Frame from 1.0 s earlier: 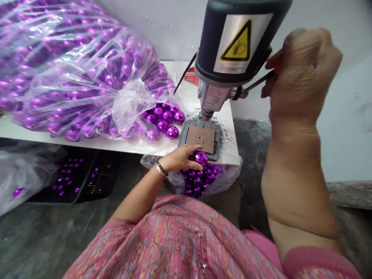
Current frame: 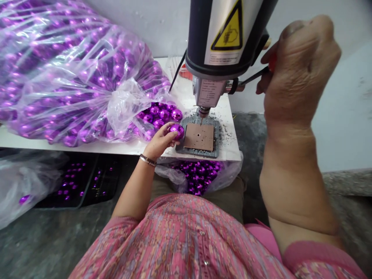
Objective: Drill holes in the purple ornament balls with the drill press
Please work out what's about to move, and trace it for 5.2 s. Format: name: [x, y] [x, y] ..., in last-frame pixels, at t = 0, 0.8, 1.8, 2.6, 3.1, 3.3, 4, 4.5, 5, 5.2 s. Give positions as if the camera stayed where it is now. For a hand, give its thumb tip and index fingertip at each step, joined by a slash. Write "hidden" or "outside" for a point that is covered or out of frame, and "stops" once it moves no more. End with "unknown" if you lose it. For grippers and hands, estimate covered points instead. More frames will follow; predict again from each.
drill press lever with red grip: [271, 66] [270, 69] [260, 97] [240, 120] [271, 62] [274, 61] [274, 62] stops
purple ornament ball: [177, 132] [196, 129] [200, 130] [200, 131] [198, 137] [204, 154] hidden hidden hidden hidden
purple ornament ball: [158, 123] [158, 123] [158, 123] [158, 123] [158, 123] [158, 123] [173, 123] [191, 130] [197, 130] [196, 128]
left hand: [179, 132]/[176, 124] [200, 132]/[197, 122] [203, 138]/[200, 125] [201, 138]/[198, 123] [203, 147]/[201, 132] [200, 154]/[198, 136] [174, 126]/[172, 117] [193, 133]/[192, 125] [198, 134]/[200, 126] [199, 132]/[198, 125]
right hand: outside/[288, 53] [302, 16]/[287, 52] [268, 71]/[269, 97] [232, 125]/[231, 119] [287, 13]/[268, 52] [286, 17]/[266, 56] [295, 13]/[264, 60] outside/[273, 51] outside/[270, 48] outside/[267, 47]

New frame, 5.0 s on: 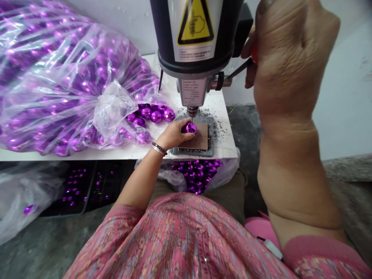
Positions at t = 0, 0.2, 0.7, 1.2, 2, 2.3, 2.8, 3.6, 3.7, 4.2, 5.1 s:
drill press lever with red grip: [256, 56] [255, 57] [255, 61] [243, 84] [240, 115] [231, 116] [255, 61] [257, 65] [256, 69] [250, 76] [248, 81]
purple ornament ball: [190, 129] [188, 128] [192, 130] [193, 130] [194, 130] [194, 130] [192, 132] [192, 163] [195, 168] hidden hidden
purple ornament ball: [169, 115] [169, 115] [169, 115] [169, 115] [169, 115] [169, 115] [169, 115] [169, 115] [169, 115] [169, 116] [185, 128]
left hand: [191, 134]/[193, 125] [191, 131]/[191, 124] [193, 135]/[193, 122] [196, 137]/[194, 125] [196, 137]/[195, 126] [196, 137]/[194, 128] [196, 140]/[193, 128] [195, 176]/[191, 155] [196, 176]/[193, 156] [170, 114]/[167, 112] [188, 129]/[186, 122]

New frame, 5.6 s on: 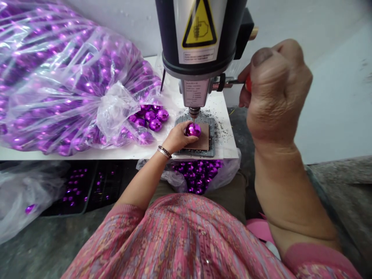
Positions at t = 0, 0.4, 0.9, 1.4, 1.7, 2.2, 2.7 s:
drill press lever with red grip: [249, 83] [251, 101] [242, 115] [227, 121] [253, 68] [256, 68] [251, 77]
purple ornament ball: [155, 125] [155, 125] [155, 125] [155, 125] [155, 125] [155, 125] [165, 132]
left hand: [196, 138]/[194, 123] [197, 138]/[195, 123] [197, 138]/[194, 123] [197, 139]/[194, 123] [198, 140]/[194, 125] [183, 146]/[183, 134] [171, 133]/[165, 130]
right hand: [265, 46]/[255, 77] [238, 92]/[240, 103] [237, 110]/[230, 114] [219, 128]/[222, 115] [273, 26]/[249, 68] [276, 21]/[251, 58] [267, 37]/[255, 73]

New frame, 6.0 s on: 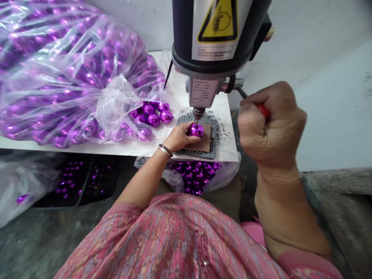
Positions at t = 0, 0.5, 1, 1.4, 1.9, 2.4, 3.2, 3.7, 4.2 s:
drill press lever with red grip: [258, 109] [250, 119] [244, 123] [276, 57] [273, 62] [268, 73] [266, 77] [265, 81] [260, 106]
purple ornament ball: [196, 130] [196, 130] [196, 131] [194, 144] hidden hidden hidden hidden hidden
purple ornament ball: [166, 116] [166, 116] [166, 116] [166, 116] [166, 116] [170, 118] [189, 129] [196, 131] [196, 130]
left hand: [199, 138]/[198, 126] [199, 138]/[198, 124] [199, 139]/[198, 125] [196, 154]/[196, 135] [164, 119]/[166, 111] [173, 118]/[171, 110] [192, 135]/[190, 123] [197, 138]/[197, 121] [197, 138]/[198, 123]
right hand: [249, 101]/[245, 108] [241, 117]/[235, 116] [236, 115]/[234, 110] outside/[278, 44] outside/[280, 51] [300, 19]/[284, 64] [287, 35]/[280, 68] [285, 43]/[275, 71] [249, 102]/[245, 111]

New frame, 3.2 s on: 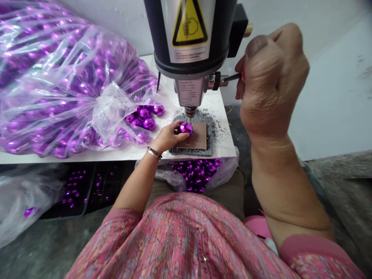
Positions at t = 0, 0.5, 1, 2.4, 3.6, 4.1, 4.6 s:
drill press lever with red grip: [244, 74] [244, 78] [244, 102] [250, 53] [246, 65] [246, 69] [245, 72]
purple ornament ball: [185, 129] [192, 130] [192, 130] [195, 152] hidden hidden hidden
purple ornament ball: [149, 124] [149, 124] [149, 124] [149, 124] [180, 130] [189, 129] [188, 128]
left hand: [188, 135]/[186, 123] [193, 137]/[192, 121] [194, 138]/[193, 123] [197, 161]/[197, 146] [182, 131]/[182, 126] [191, 135]/[189, 123] [192, 131]/[189, 122]
right hand: [256, 35]/[256, 65] [255, 43]/[252, 68] [233, 99]/[231, 108] outside/[241, 46] [264, 11]/[258, 57] [257, 26]/[252, 59] [258, 30]/[254, 60]

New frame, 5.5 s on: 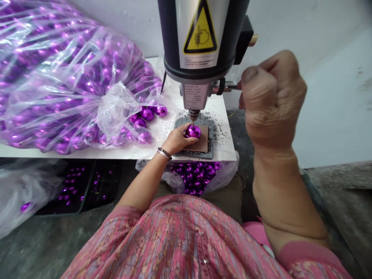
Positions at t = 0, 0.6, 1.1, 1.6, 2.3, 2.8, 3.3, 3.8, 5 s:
drill press lever with red grip: [244, 88] [242, 117] [227, 124] [255, 64] [257, 68] [256, 71] [252, 81] [252, 84] [249, 87]
purple ornament ball: [194, 132] [193, 133] [193, 132] [190, 138] hidden hidden hidden hidden hidden
purple ornament ball: [162, 111] [162, 111] [162, 111] [162, 111] [161, 112] [169, 112] [161, 140] [28, 200] hidden
purple ornament ball: [144, 137] [144, 137] [144, 137] [144, 137] [144, 137] [144, 137] [144, 137] [144, 137] [159, 137]
left hand: [196, 140]/[193, 124] [196, 140]/[194, 124] [196, 140]/[194, 126] [195, 146]/[193, 132] [157, 116]/[160, 111] [172, 112]/[167, 110] [154, 134]/[165, 141] [57, 184]/[53, 179] [163, 143]/[158, 130]
right hand: [249, 67]/[253, 85] [235, 113]/[227, 115] [215, 133]/[219, 119] outside/[246, 51] [277, 20]/[252, 55] [278, 25]/[256, 69] [280, 42]/[250, 76] [274, 54]/[248, 77] [272, 52]/[252, 82]

